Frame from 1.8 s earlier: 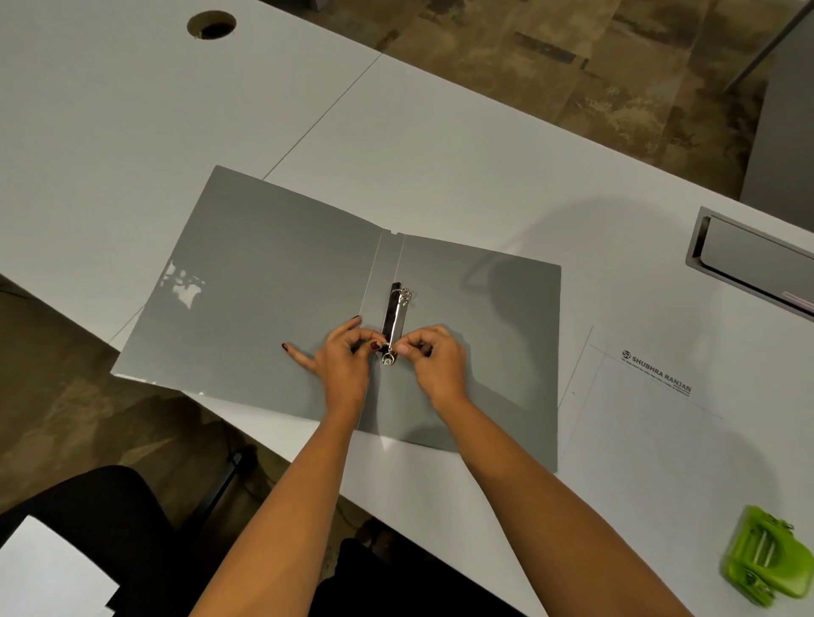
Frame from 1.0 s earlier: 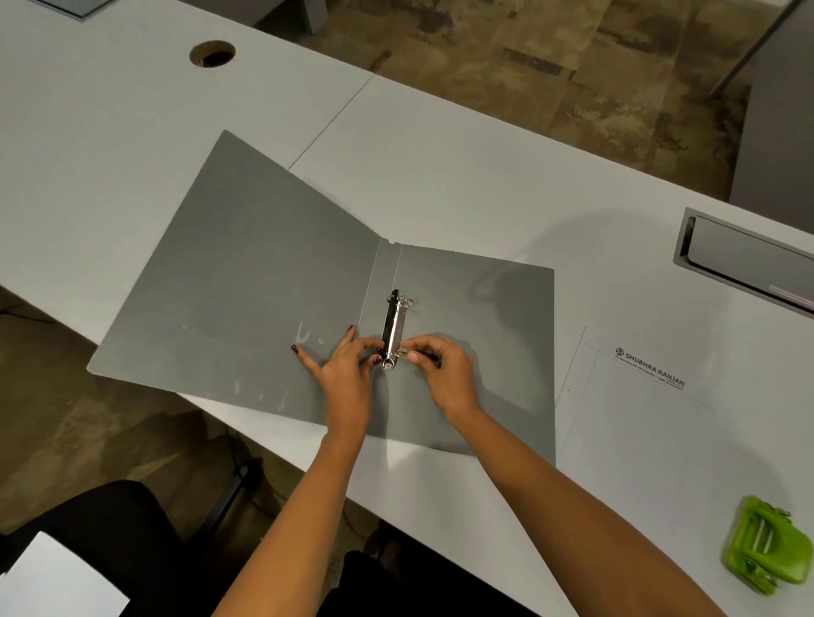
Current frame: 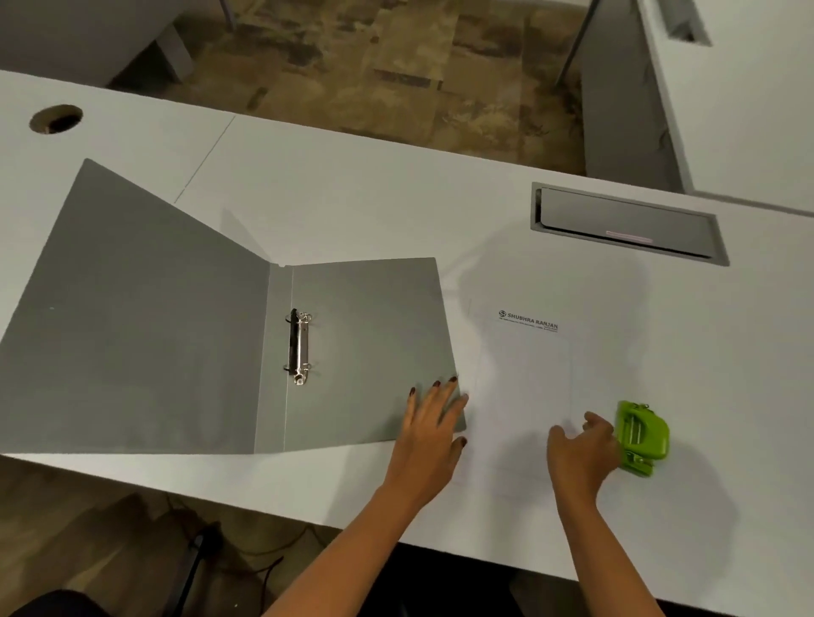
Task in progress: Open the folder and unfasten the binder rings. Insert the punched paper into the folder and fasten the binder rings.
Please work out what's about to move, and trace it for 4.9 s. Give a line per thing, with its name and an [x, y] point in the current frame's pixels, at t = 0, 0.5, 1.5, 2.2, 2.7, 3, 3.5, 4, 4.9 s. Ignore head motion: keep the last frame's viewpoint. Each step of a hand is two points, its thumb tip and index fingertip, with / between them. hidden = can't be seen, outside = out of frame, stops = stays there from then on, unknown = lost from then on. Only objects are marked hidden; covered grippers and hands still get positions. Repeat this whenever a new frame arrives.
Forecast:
stack of punched white papers: [524, 392] [525, 397] [546, 391] [418, 324] [367, 330] [366, 329] [369, 332] [373, 336] [377, 336]
left hand: [461, 438]/[464, 394] [466, 456]/[461, 415] [463, 428]/[464, 408] [278, 354]/[283, 338] [298, 323]/[300, 325] [305, 317]/[302, 321] [307, 315]/[302, 324] [314, 318]/[314, 326] [311, 363]/[310, 371]
right hand: [556, 431]/[586, 418] [549, 437]/[607, 455] [610, 424]/[620, 412] [483, 336]/[487, 324] [416, 329]/[423, 323] [413, 326]/[427, 317] [418, 330]/[430, 322] [422, 336]/[434, 328] [425, 340]/[434, 333]

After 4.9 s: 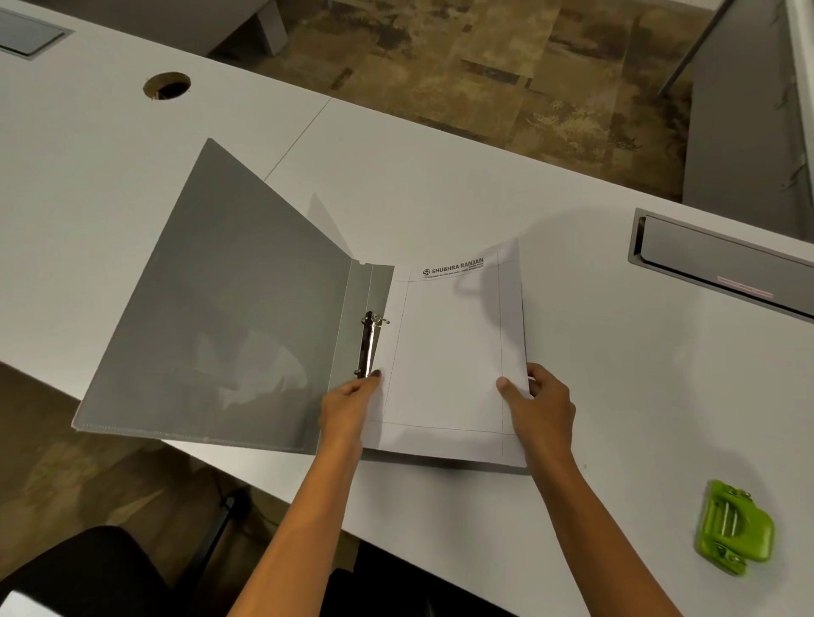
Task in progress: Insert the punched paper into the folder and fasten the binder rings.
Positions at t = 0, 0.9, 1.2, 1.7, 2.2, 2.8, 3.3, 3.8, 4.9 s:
left hand: [378, 372]/[375, 379] [379, 379]/[375, 379] [381, 383]/[382, 383] [356, 385]/[347, 381] [359, 379]/[358, 365] [353, 376]/[358, 369] [349, 373]/[359, 369] [350, 372]/[359, 369] [353, 360]/[352, 352]
right hand: [507, 375]/[516, 366] [498, 373]/[507, 365] [502, 372]/[516, 363] [503, 388]/[523, 370] [428, 383]/[426, 372] [379, 379]/[381, 372] [383, 382]/[381, 376] [381, 379]/[381, 375] [399, 388]/[393, 369]

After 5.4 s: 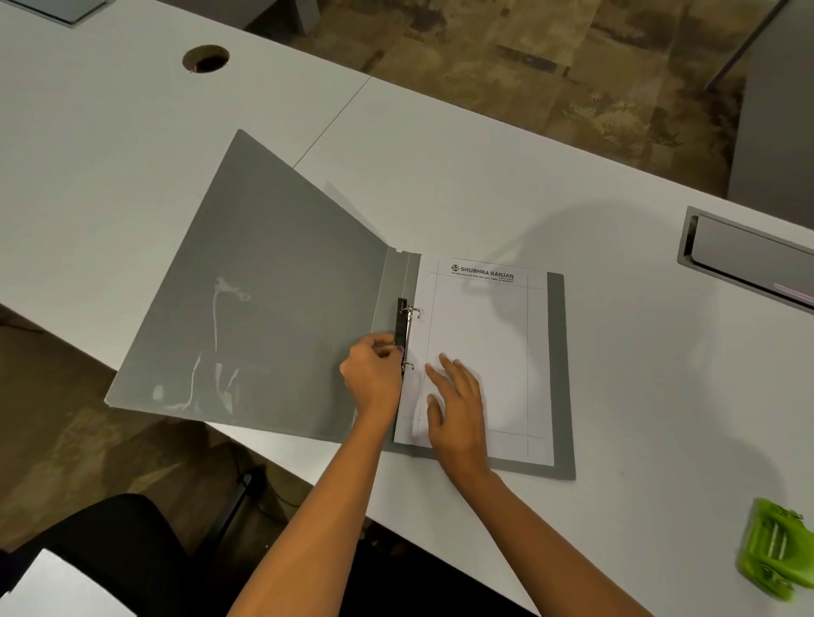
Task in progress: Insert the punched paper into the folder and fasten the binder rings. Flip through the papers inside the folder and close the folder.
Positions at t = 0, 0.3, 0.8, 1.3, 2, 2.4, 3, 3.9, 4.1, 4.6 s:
left hand: [393, 346]/[388, 336] [415, 349]/[404, 332] [415, 371]/[406, 348] [406, 357]/[411, 345] [419, 374]/[405, 336] [417, 362]/[412, 329] [418, 371]/[416, 336] [416, 375]/[401, 347] [414, 375]/[403, 346] [411, 369]/[402, 343]
right hand: [428, 392]/[429, 365] [426, 384]/[430, 363] [432, 345]/[428, 323] [413, 349]/[420, 303] [445, 348]/[452, 313] [426, 358]/[422, 337] [433, 369]/[421, 337] [531, 415]/[550, 419] [540, 409]/[548, 416] [565, 403]/[570, 406]

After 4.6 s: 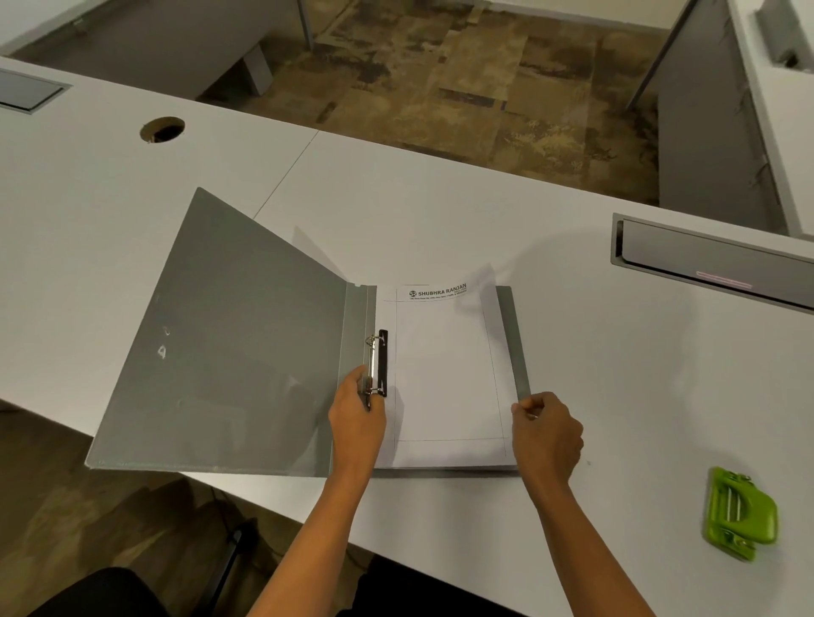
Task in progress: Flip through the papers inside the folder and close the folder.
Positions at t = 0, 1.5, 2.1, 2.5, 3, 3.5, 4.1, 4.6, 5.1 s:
stack of punched white papers: [445, 371] [395, 374] [397, 374] [398, 373] [398, 375] [403, 374] [404, 368] [397, 373] [394, 373]
left hand: [378, 391]/[368, 368] [295, 330]/[295, 328] [296, 334]/[298, 333] [299, 334]/[300, 333] [297, 333]/[297, 332] [320, 338]/[304, 298] [364, 333]/[360, 348] [331, 322]/[328, 337] [314, 317]/[303, 305]
right hand: [523, 403]/[528, 406] [493, 417]/[506, 409] [485, 408]/[507, 408] [508, 401]/[516, 407] [506, 395]/[519, 389] [467, 389]/[485, 385] [397, 377]/[411, 375] [493, 380]/[502, 385] [440, 360]/[444, 354]

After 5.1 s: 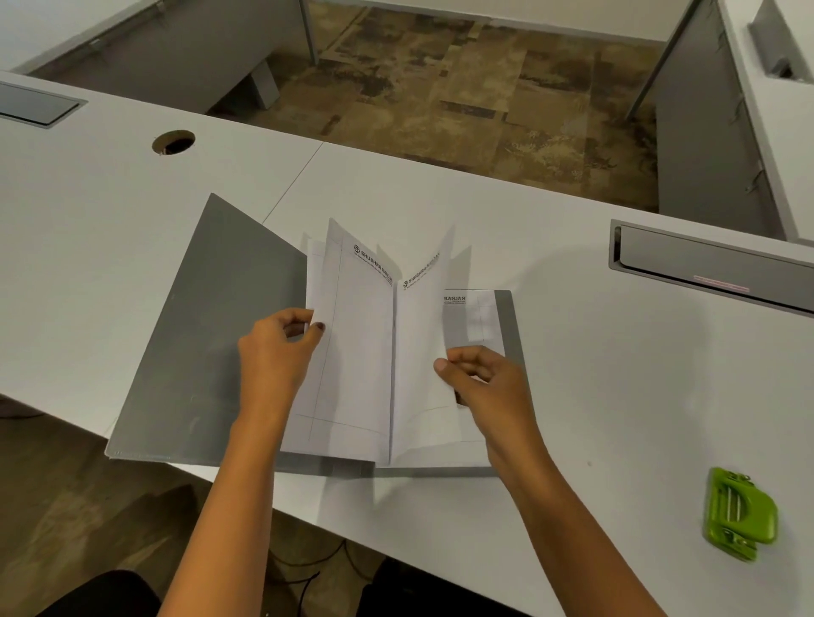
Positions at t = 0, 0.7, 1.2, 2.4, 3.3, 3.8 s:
stack of punched white papers: [396, 371] [394, 365] [395, 375] [354, 359] [405, 379] [441, 373]
left hand: [319, 317]/[308, 307] [330, 319]/[325, 323] [313, 324]/[312, 344] [319, 318]/[322, 321] [383, 323]/[388, 310] [438, 401]/[429, 383]
right hand: [440, 358]/[444, 352] [334, 372]/[333, 361] [494, 422]/[519, 414] [363, 368]/[366, 363] [412, 311]/[420, 305] [466, 387]/[491, 362]

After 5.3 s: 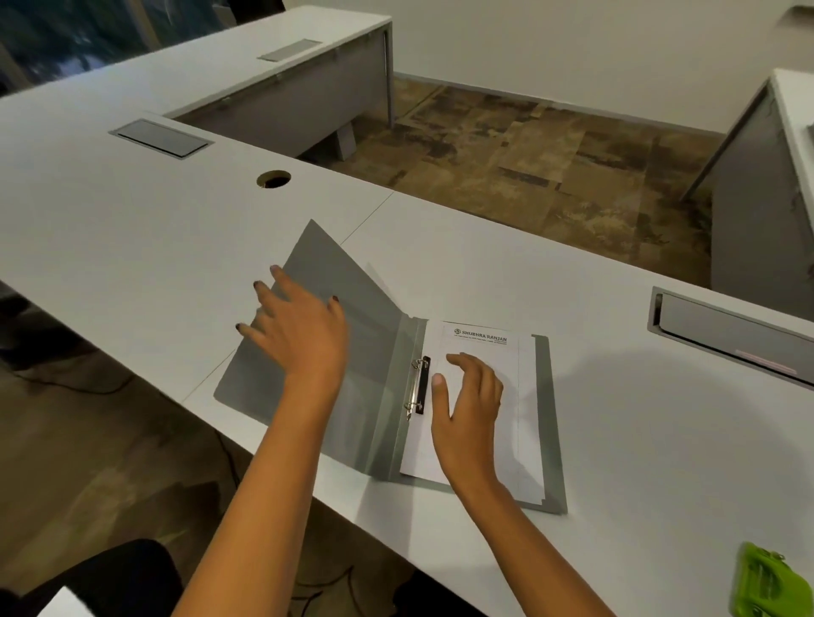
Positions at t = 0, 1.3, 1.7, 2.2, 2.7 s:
grey ring binder folder: [401, 394] [473, 380] [479, 400] stops
left hand: [330, 296]/[270, 269] [467, 371]/[468, 344] [482, 424]/[471, 381] [481, 446]/[470, 404] [528, 457]/[518, 414]
right hand: [434, 376]/[445, 354] [553, 355]/[520, 353] [516, 428]/[557, 414] [498, 459]/[522, 429] [544, 471]/[571, 444]

